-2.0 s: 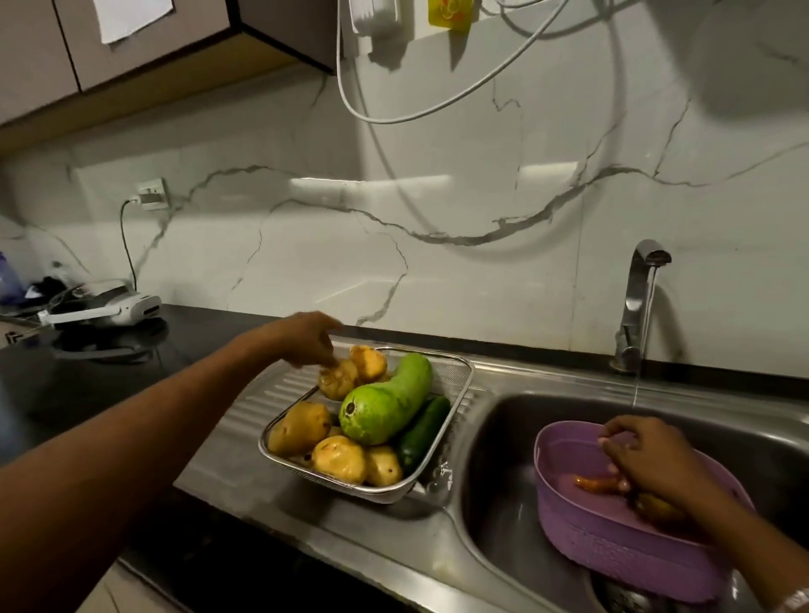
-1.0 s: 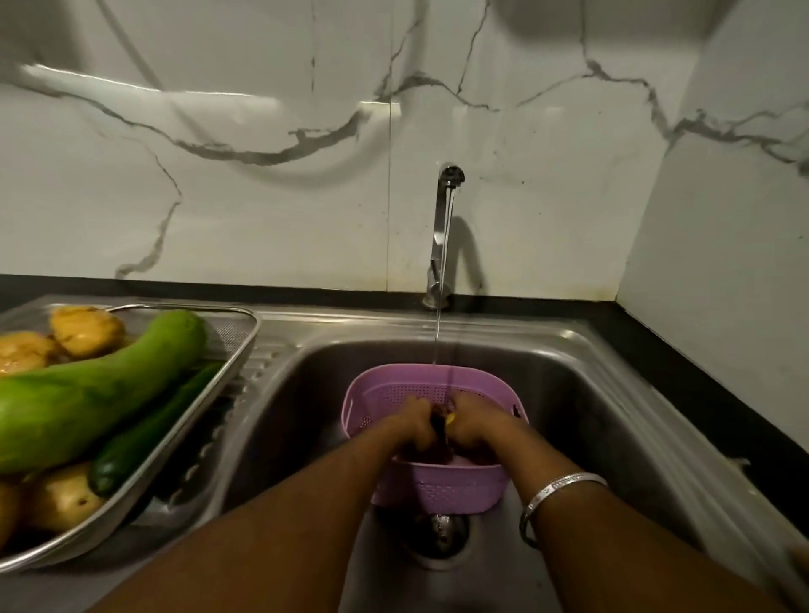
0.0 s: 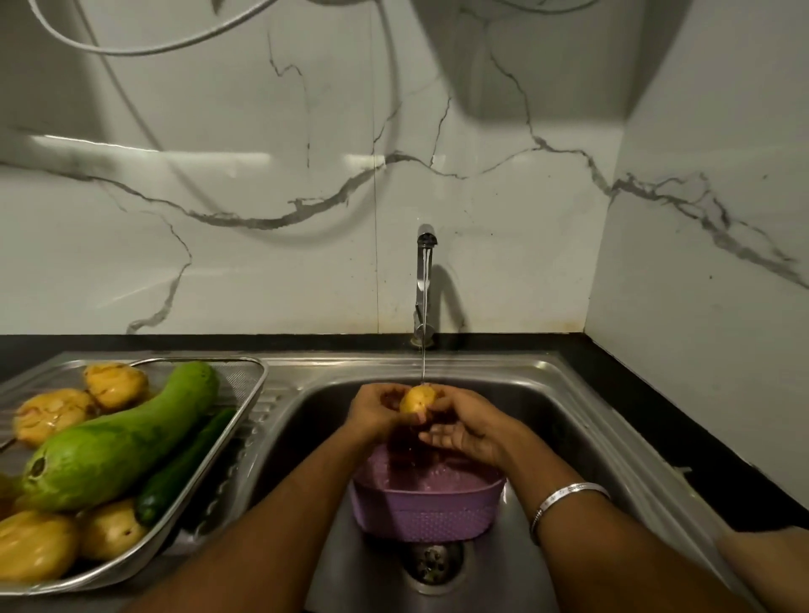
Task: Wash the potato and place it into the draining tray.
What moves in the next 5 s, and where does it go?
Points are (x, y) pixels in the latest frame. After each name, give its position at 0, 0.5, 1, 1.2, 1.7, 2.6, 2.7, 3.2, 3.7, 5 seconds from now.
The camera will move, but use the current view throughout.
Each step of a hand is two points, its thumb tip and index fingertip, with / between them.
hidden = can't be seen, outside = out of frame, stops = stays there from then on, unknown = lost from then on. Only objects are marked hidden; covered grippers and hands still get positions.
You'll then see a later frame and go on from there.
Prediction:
left hand: (421, 427)/(413, 399) (426, 421)/(418, 389) (435, 416)/(431, 393) (429, 414)/(424, 388) (431, 394)/(437, 378) (419, 380)/(430, 392) (422, 383)/(436, 403) (414, 392)/(424, 415) (423, 389)/(431, 406) (416, 360)/(433, 370)
right hand: (427, 415)/(414, 394) (426, 390)/(421, 383) (414, 378)/(414, 390) (418, 392)/(415, 382) (437, 374)/(429, 402) (443, 371)/(428, 399) (446, 367)/(435, 389) (442, 379)/(439, 398) (434, 384)/(428, 423) (426, 360)/(422, 371)

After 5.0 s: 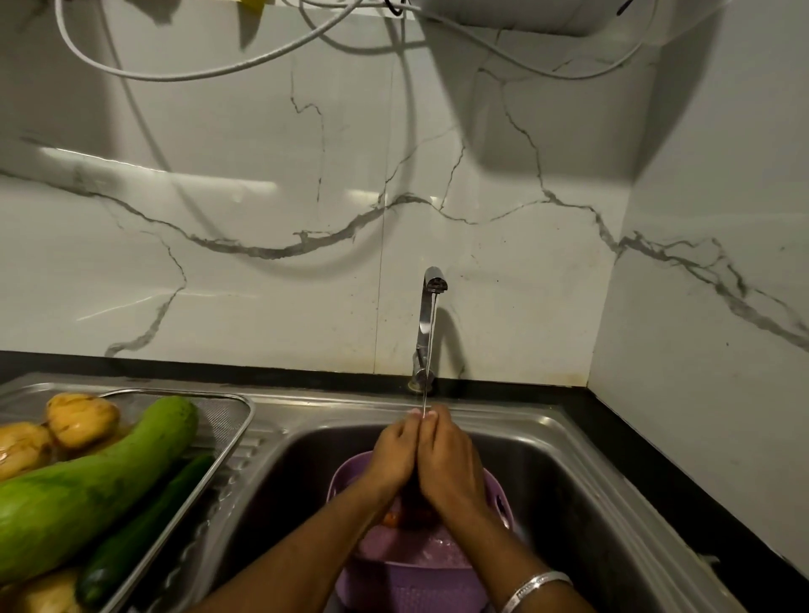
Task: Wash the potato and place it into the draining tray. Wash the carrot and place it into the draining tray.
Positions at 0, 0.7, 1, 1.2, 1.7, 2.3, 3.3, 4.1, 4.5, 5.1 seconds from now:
small yellow potato: hidden (420, 436) (420, 431) (423, 439) (435, 428) (331, 394) (212, 433) stops
orange carrot: (393, 517) (393, 517) (393, 517) (393, 517) (393, 517) (393, 517) hidden hidden hidden (420, 456)
left hand: (415, 410)/(433, 422) (399, 415)/(422, 444) (403, 407)/(427, 437) (409, 410)/(427, 439) (417, 399)/(428, 440) (332, 407)/(326, 371) (416, 495)/(413, 489) (430, 483)/(440, 512) (409, 446)/(405, 467) (407, 451)/(425, 434)
right hand: (427, 411)/(421, 423) (447, 397)/(435, 436) (443, 398)/(427, 423) (447, 403)/(432, 437) (463, 395)/(452, 426) (418, 471)/(419, 474) (429, 481)/(428, 503) (434, 456)/(429, 476) (426, 421)/(417, 434) (414, 443)/(405, 433)

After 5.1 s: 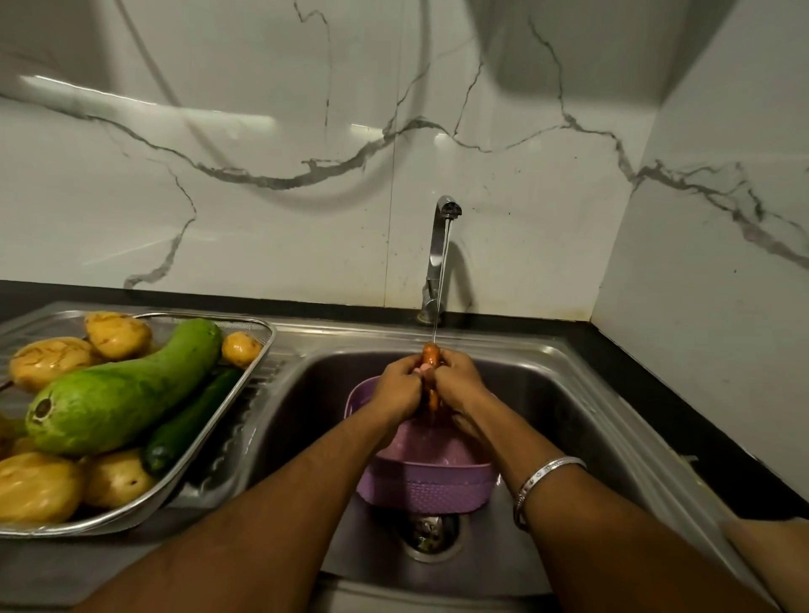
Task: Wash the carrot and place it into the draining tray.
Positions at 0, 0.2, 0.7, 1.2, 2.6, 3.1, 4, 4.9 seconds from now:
orange carrot: (431, 374) (435, 359) (432, 371) hidden (442, 365) (435, 366) (426, 347) (440, 357)
left hand: (419, 371)/(435, 357) (417, 360)/(434, 363) (420, 364)/(437, 368) (418, 357)/(419, 356) (430, 337)/(445, 342) (423, 336)/(439, 347) (416, 337)/(436, 344) (426, 354)/(426, 346)
right hand: (425, 365)/(417, 357) (425, 349)/(420, 356) (430, 366)/(420, 354) (420, 373)/(428, 382) (451, 338)/(435, 380) (446, 340)/(427, 381) (423, 342)/(414, 352) (447, 347)/(454, 343)

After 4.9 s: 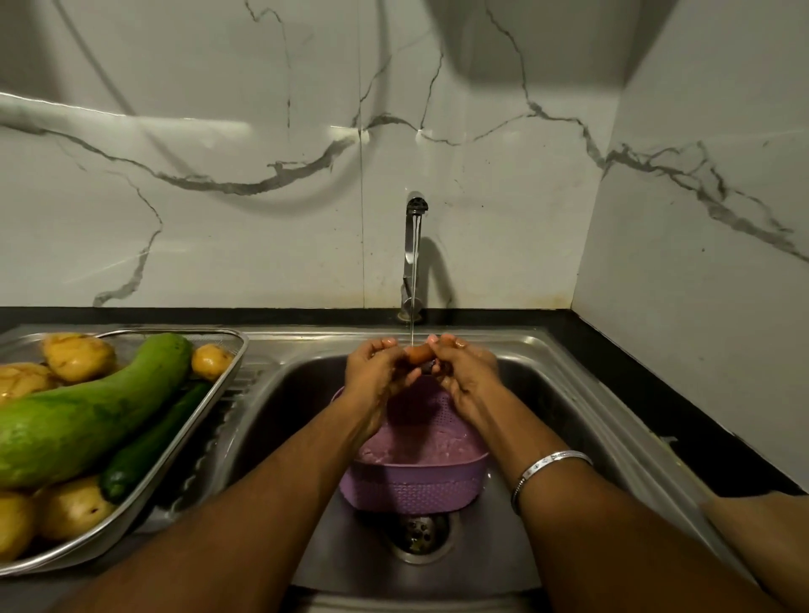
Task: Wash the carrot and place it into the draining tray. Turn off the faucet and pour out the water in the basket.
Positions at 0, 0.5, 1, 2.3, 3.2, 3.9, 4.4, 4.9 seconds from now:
orange carrot: (418, 355) (406, 342) (411, 383) (420, 366) hidden outside stops
left hand: (405, 353)/(404, 345) (407, 362)/(406, 336) (421, 392)/(417, 384) (419, 385)/(418, 370) (67, 343)/(57, 349) (1, 577)/outside outside (389, 431)/(363, 368)
right hand: (426, 345)/(433, 340) (407, 335)/(407, 310) (428, 339)/(427, 344) (481, 399)/(488, 412) (465, 428)/(485, 420) (462, 432)/(479, 425) (459, 429)/(477, 420) (495, 441)/(490, 436)

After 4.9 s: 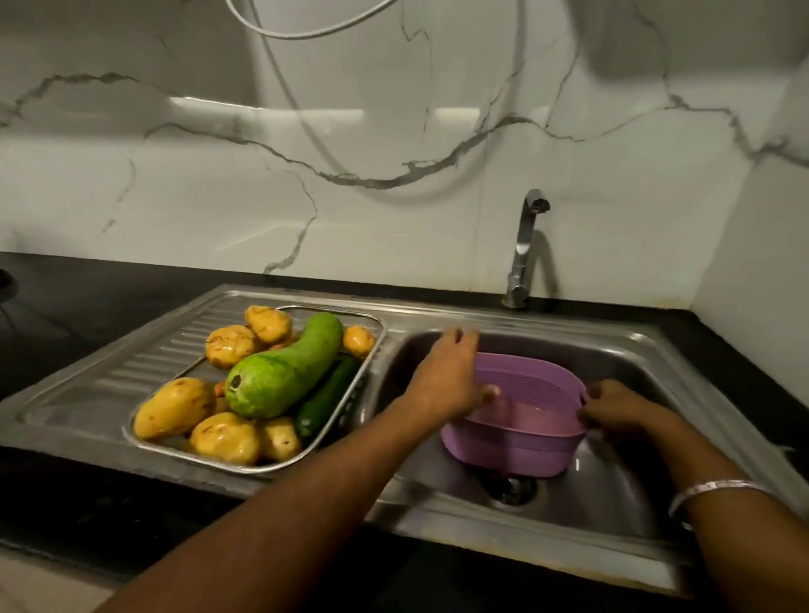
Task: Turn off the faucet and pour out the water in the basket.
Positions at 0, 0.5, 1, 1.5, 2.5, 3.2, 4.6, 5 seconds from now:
purple plastic basket: (516, 416) (513, 410) (511, 401) (519, 395) (461, 274) (379, 257) stops
left hand: (498, 395)/(477, 342) (475, 425)/(457, 368) (459, 324)/(450, 341) (471, 326)/(454, 365) (429, 212)/(405, 216) (350, 216)/(337, 223) (453, 236)/(435, 203) (719, 530)/(699, 510)
right hand: (590, 424)/(585, 420) (599, 435)/(602, 380) (580, 362)/(588, 374) (588, 374)/(594, 386) (500, 266)/(519, 257) (404, 236)/(433, 231) (472, 266)/(494, 251) outside

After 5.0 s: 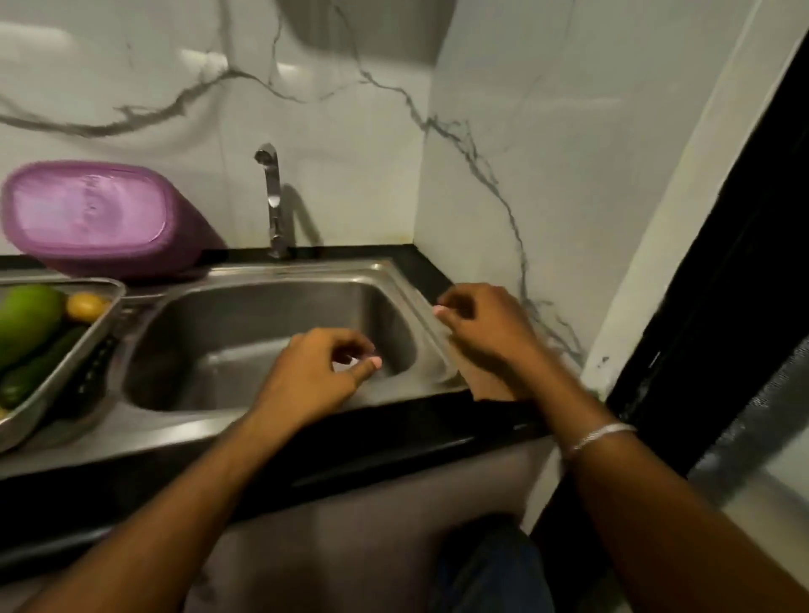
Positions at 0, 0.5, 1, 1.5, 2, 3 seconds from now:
tan cloth: (487, 373) (270, 438) (232, 472) (485, 374) (406, 267) (451, 318)
left hand: (379, 359)/(374, 354) outside/(70, 395) (194, 369)/(211, 376) (426, 357)/(429, 335) (425, 336)/(408, 294) (432, 341)/(430, 334)
right hand: (435, 312)/(439, 307) (254, 422)/(253, 402) (217, 439)/(230, 409) (482, 379)/(486, 348) (406, 266)/(406, 256) (453, 320)/(451, 300)

